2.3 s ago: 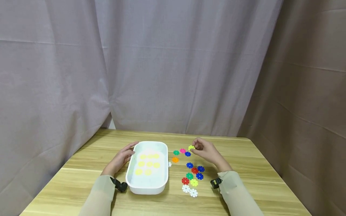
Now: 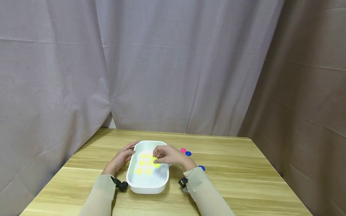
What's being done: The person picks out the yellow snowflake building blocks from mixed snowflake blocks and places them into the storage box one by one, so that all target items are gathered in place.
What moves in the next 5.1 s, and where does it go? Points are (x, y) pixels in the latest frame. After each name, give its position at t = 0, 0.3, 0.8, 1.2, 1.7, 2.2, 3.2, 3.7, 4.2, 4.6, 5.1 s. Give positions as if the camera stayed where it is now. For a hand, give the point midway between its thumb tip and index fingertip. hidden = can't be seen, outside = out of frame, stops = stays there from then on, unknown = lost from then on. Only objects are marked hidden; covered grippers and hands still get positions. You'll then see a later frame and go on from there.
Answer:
yellow snowflake block: (154, 160) (154, 161) (157, 169) stops
right hand: (160, 159) (160, 161) (161, 167) (162, 168) (162, 168) (162, 168) (161, 168) (161, 161) (167, 154) (173, 151) (187, 158)

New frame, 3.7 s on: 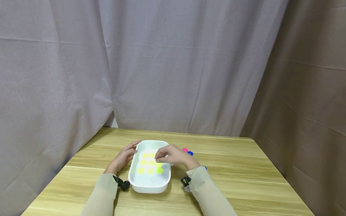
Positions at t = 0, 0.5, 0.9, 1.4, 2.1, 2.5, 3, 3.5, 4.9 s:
right hand: (162, 160) (168, 154) (175, 151) (189, 158) (200, 176) (201, 178) stops

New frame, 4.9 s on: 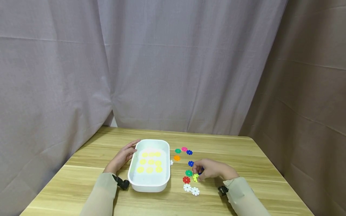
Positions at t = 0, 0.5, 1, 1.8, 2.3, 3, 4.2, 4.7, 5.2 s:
yellow snowflake block: (196, 178) (196, 175) (195, 174) (190, 169) (187, 167) (176, 165) (142, 172) (139, 177) (139, 178)
right hand: (202, 176) (201, 173) (200, 173) (196, 168) (193, 166) (181, 164) (148, 168) (145, 173) (146, 174)

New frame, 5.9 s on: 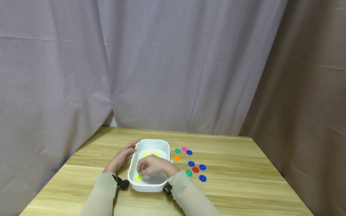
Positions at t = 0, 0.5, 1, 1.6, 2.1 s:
right hand: (146, 173) (145, 172) (145, 171) (145, 169) (150, 166)

